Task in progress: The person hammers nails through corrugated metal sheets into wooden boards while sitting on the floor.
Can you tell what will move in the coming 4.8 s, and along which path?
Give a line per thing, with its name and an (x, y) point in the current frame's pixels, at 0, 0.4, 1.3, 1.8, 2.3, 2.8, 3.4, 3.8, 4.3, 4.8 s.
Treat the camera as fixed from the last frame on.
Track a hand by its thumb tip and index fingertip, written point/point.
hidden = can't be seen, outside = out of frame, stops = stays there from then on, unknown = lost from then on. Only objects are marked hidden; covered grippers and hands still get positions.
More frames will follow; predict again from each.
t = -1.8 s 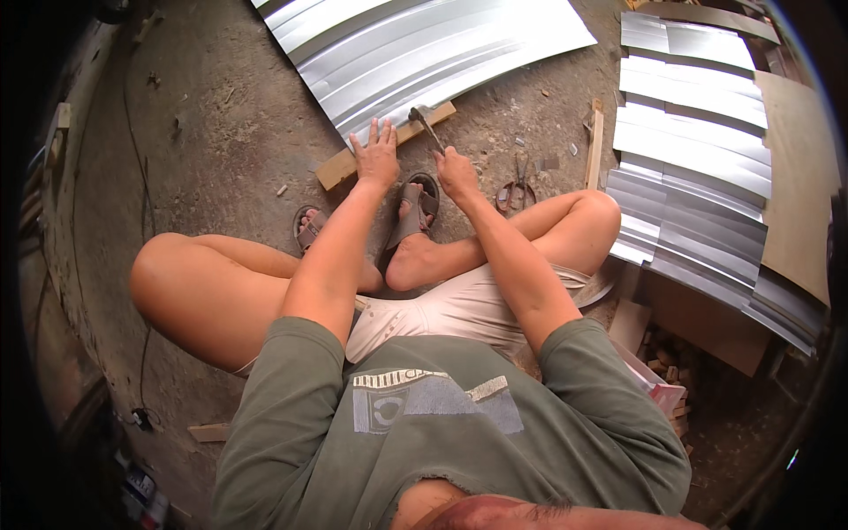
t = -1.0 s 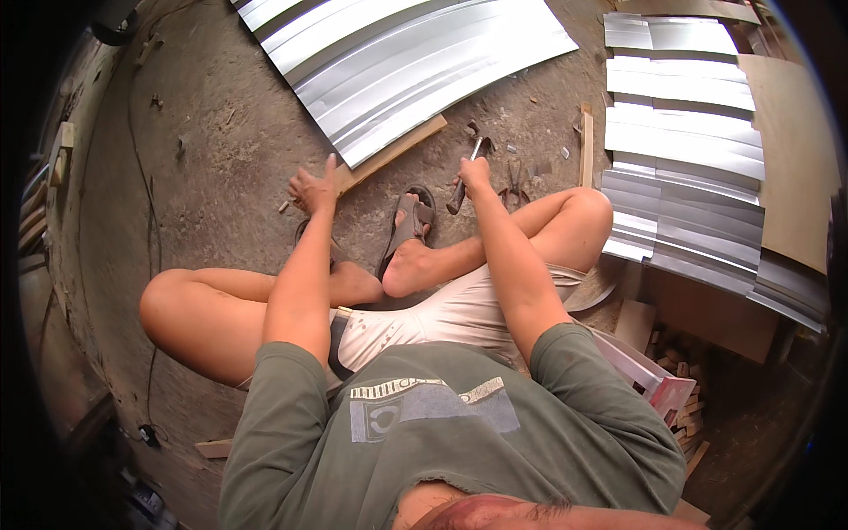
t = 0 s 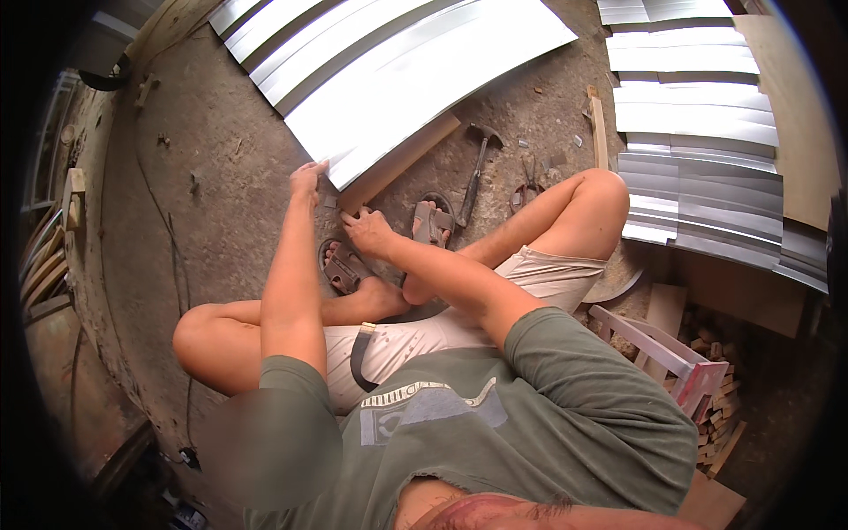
claw hammer: (476, 174) (476, 174) (476, 163) (475, 143) (474, 148) (472, 147) (465, 151) (460, 145) (444, 144) (449, 148)
corrugated metal sheet: (417, 73) (405, 97) (402, 95) (405, 103) (409, 101) (409, 105) (412, 99) (402, 99) (400, 104) (412, 94)
left hand: (328, 161)/(322, 162) (305, 185)/(302, 188) (420, 160)/(422, 133) (417, 161)/(423, 135) (417, 159)/(420, 133) (418, 157)/(421, 133) (416, 156)/(421, 128) (399, 170)/(403, 142) (405, 166)/(406, 142) (397, 171)/(398, 145)
right hand: (358, 236)/(353, 227) (370, 235)/(362, 222) (473, 170)/(478, 172) (473, 162)/(482, 163) (469, 160)/(479, 163) (466, 160)/(477, 165) (462, 164)/(472, 164) (460, 157)/(472, 161) (451, 161)/(462, 164) (453, 166)/(464, 168)

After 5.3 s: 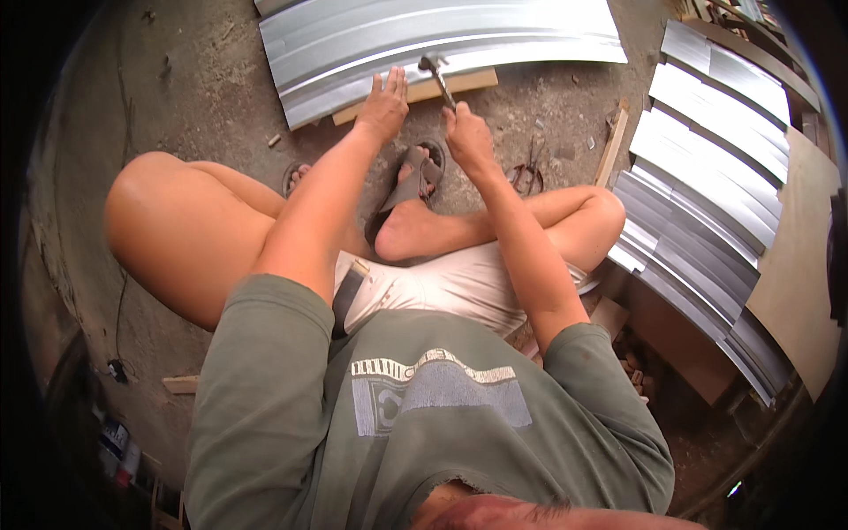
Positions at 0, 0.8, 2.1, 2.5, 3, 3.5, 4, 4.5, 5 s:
claw hammer: (445, 94) (468, 89) (478, 143) (473, 141) (481, 117) (454, 93) (454, 88) (447, 97) (500, 120)
corrugated metal sheet: (431, 26) (435, 34) (449, 31) (447, 29) (453, 27) (435, 29) (426, 30) (429, 32) (436, 15)
left hand: (394, 106)/(403, 80) (393, 106)/(407, 78) (307, 88)/(284, 102) (323, 85)/(284, 79) (385, 105)/(400, 79) (384, 109)/(399, 83) (388, 100)/(398, 81) (387, 105)/(401, 82) (365, 80)/(345, 49)
right hand: (448, 111)/(458, 117) (467, 106)/(475, 114) (464, 120)/(463, 136) (464, 121)/(461, 135) (459, 123)/(468, 132) (447, 111)/(458, 118) (461, 102)/(471, 108) (456, 114)/(467, 119) (494, 111)/(489, 124)

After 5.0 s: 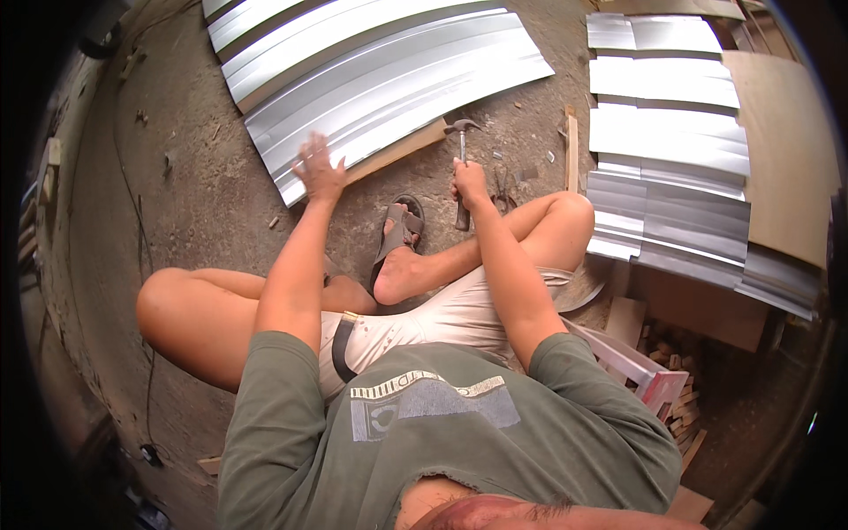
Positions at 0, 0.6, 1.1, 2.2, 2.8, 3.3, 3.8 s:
corrugated metal sheet: (391, 90) (396, 92) (382, 129) (342, 126) (344, 132) stops
left hand: (348, 159)/(325, 136) (271, 167)/(268, 172) (228, 205)/(229, 213) (250, 178)/(228, 178) (384, 140)/(361, 122) (386, 142)/(370, 121) (382, 145)/(369, 122)
right hand: (460, 159)/(460, 172) (474, 136)/(472, 141) (461, 132)/(461, 134) (422, 139)/(421, 143) (417, 151)/(420, 158) (378, 124)/(396, 100) (371, 124)/(387, 105)

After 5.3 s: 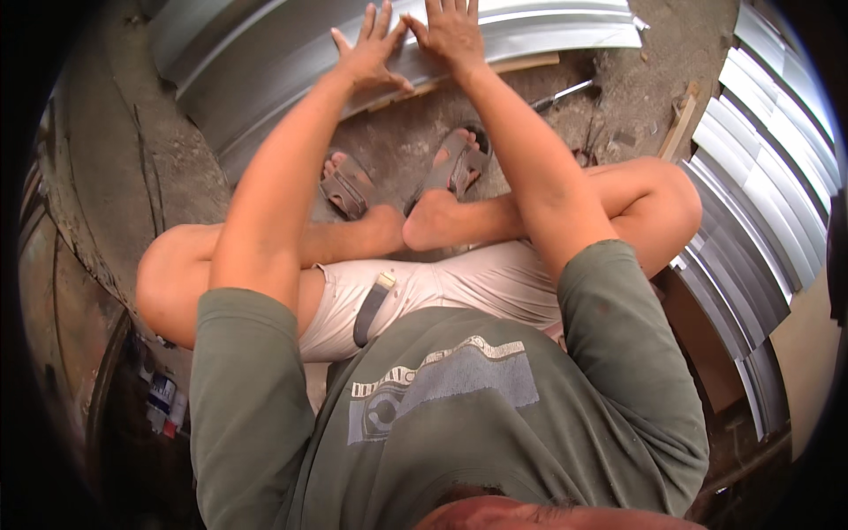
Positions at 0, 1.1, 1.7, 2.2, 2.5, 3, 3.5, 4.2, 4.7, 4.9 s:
claw hammer: (550, 99) (550, 99) (550, 99) (550, 99) (551, 98) (587, 115) (520, 90) (508, 96) (508, 89) (508, 88)
corrugated metal sheet: (378, 37) (365, 37) (384, 26) (380, 30) (397, 17) (403, 22) (396, 26) (392, 29) (389, 20) (391, 14)
left hand: (405, 90)/(406, 18) (418, 88)/(406, 19) (458, 107)/(455, 62) (466, 105)/(468, 57) (472, 111)/(475, 55) (471, 111)/(475, 53) (472, 114)/(473, 56) (457, 116)/(455, 58) (459, 119)/(455, 60) (450, 120)/(442, 62)
right hand: (400, 19)/outside (435, 16)/outside (443, 6)/outside (530, 29)/(556, 28) (538, 84)/(554, 97) (567, 98)/(574, 103) (519, 97)/(529, 106) (506, 98)/(518, 108) stops

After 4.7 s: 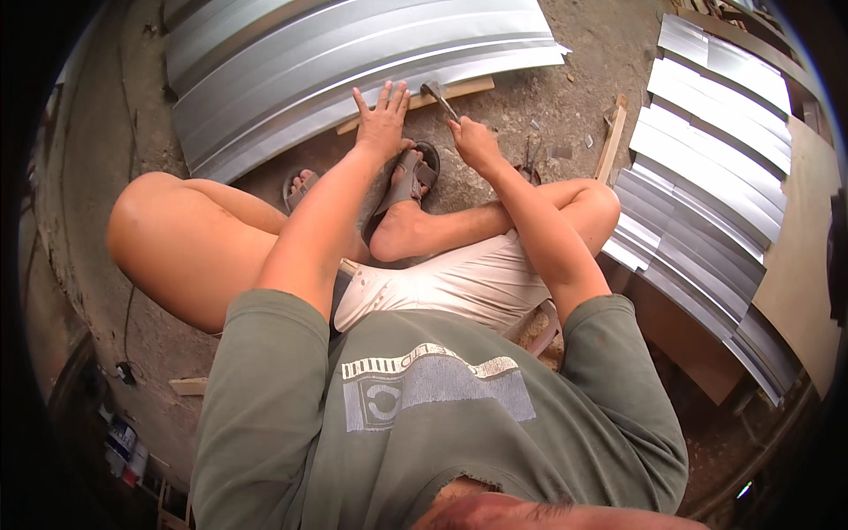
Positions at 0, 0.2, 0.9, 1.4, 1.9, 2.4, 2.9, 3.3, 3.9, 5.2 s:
claw hammer: (449, 111) (450, 110) (438, 111) (418, 108) (422, 112) (403, 108) (407, 117) (398, 116) (389, 119) (385, 112)
corrugated metal sheet: (355, 60) (357, 55) (352, 60) (353, 75) (355, 65) (349, 66) (344, 67) (333, 64) (342, 68) (343, 71)
left hand: (411, 146)/(406, 94) (403, 147)/(396, 96) (397, 145)/(382, 98) (398, 153)/(381, 100) (386, 152)/(368, 105) unknown
right hand: (450, 118)/(462, 130) (448, 119)/(460, 130) (438, 120)/(453, 132) (426, 121)/(439, 134) (427, 119)/(440, 130) (415, 121)/(429, 131) (414, 123)/(430, 131) (406, 122)/(423, 133) (400, 125)/(420, 135) (399, 123)/(419, 133)

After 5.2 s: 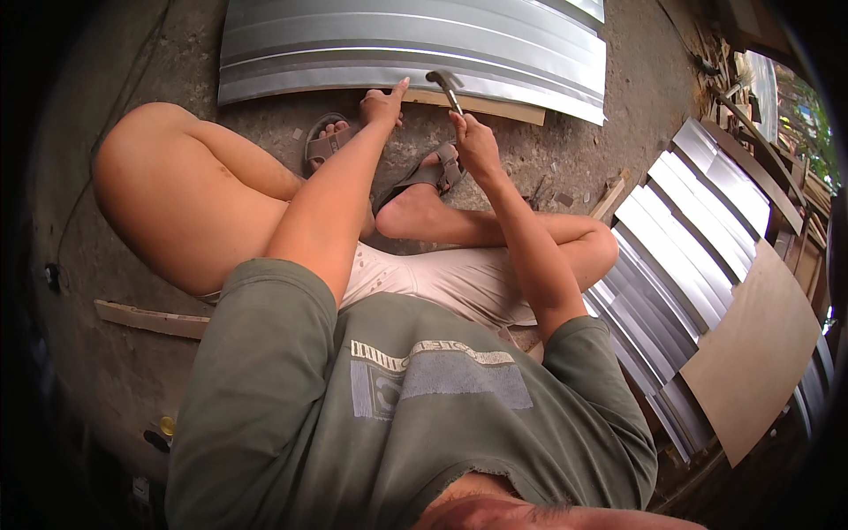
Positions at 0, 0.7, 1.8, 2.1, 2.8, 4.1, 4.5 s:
claw hammer: (453, 101) (447, 100) (447, 103) (453, 107) (464, 109) (561, 176) (561, 176)
corrugated metal sheet: (416, 40) (409, 42) (415, 52) (418, 52) (413, 51) (408, 21) (394, 30)
left hand: (409, 80)/(394, 107) (400, 76)/(395, 100) (397, 77)/(393, 98) (395, 77)/(391, 99) (395, 76)/(390, 98) (295, 47)/(298, 54) (260, 61)/(264, 68)
right hand: (454, 115)/(462, 132) (449, 111)/(459, 127) (441, 111)/(452, 126) (447, 115)/(457, 131) (465, 118)/(471, 134) (557, 121)/(558, 128) (540, 114)/(542, 114)

